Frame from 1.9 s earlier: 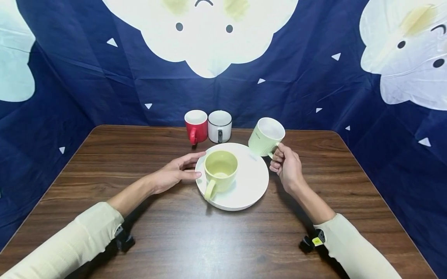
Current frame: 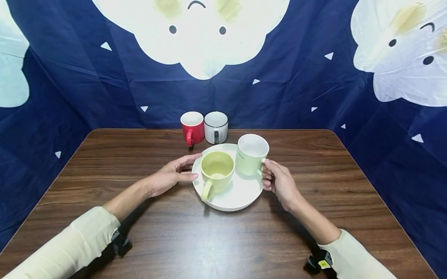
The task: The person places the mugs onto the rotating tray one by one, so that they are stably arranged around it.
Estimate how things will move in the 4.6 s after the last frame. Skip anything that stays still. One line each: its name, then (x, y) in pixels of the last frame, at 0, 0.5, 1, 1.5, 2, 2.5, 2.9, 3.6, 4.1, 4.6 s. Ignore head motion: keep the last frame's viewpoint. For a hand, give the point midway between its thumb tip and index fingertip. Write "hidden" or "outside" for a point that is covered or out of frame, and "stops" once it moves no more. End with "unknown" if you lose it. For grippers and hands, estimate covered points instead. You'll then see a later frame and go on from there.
pale green mug: (251, 155) (249, 163) (249, 165) (250, 169) (250, 173) (250, 178) stops
right hand: (262, 167) (260, 173) (257, 181) (242, 194) (230, 198) (223, 202) (223, 201) (240, 203) (252, 204) (258, 196)

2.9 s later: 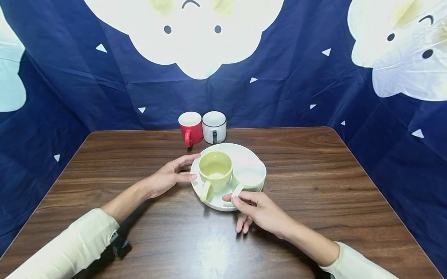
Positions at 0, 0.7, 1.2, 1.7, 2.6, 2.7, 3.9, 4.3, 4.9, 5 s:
pale green mug: (248, 178) (249, 178) (249, 178) (249, 178) (249, 178) (249, 178) (250, 174) (251, 172) stops
left hand: (192, 166) (192, 167) (192, 167) (192, 167) (189, 161) (186, 159) (180, 137) (181, 135) stops
right hand: (222, 201) (239, 203) (251, 204) (257, 196) (254, 187) (255, 187) (256, 184) (256, 182) (258, 177) (258, 177)

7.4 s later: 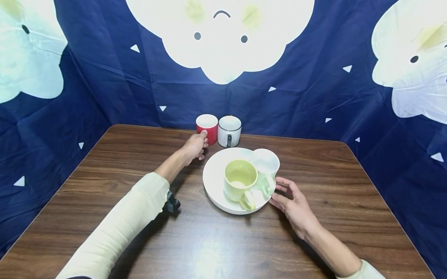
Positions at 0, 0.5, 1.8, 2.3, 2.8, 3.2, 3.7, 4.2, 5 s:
pale green mug: (263, 168) (261, 162) (255, 155) (249, 153) (245, 151) stops
yellow-green mug: (240, 181) (245, 181) (251, 179) (254, 177) stops
red mug: (207, 129) (207, 129) (207, 129) (207, 129) (207, 129) (207, 129) (207, 130) (204, 134) (197, 140)
left hand: (199, 137) (199, 137) (199, 137) (199, 137) (199, 137) (199, 137) (198, 137) (191, 139) (182, 147)
right hand: (269, 188) (270, 187) (264, 186) (264, 185) (263, 181) stops

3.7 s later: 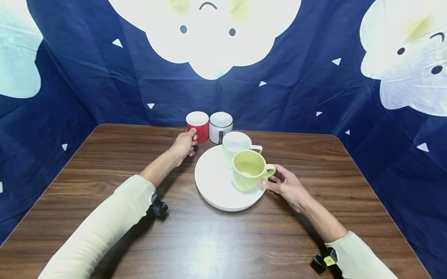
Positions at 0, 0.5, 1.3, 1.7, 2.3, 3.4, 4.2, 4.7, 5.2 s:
red mug: (198, 127) (194, 131) (187, 137) (186, 141) (186, 143) (199, 159) (211, 167) (214, 173) (218, 176)
left hand: (189, 134) (181, 137) (172, 145) (169, 150) (166, 155) (179, 173) (190, 180) (196, 186) (203, 189)

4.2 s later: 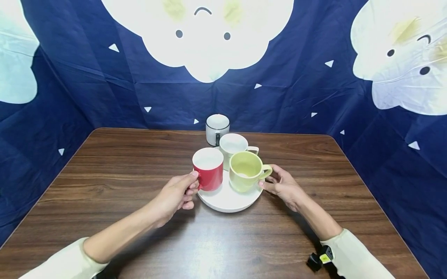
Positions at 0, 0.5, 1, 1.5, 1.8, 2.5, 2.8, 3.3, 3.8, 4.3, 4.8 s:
red mug: (208, 169) (212, 175) (215, 177) (215, 178) (216, 179) (216, 183) stops
left hand: (188, 182) (194, 188) (201, 191) (217, 196) (223, 197) (231, 201) (239, 203) (240, 208) (232, 206) (228, 217) (218, 229)

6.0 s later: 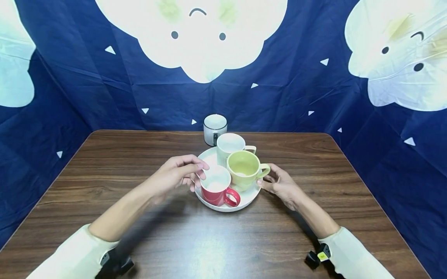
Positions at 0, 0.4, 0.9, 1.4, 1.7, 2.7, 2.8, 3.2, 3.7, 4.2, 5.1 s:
left hand: (199, 169) (198, 158) (197, 149) (199, 143) (202, 138) (207, 137) (208, 136) (211, 135) (210, 136) (199, 136) (196, 137)

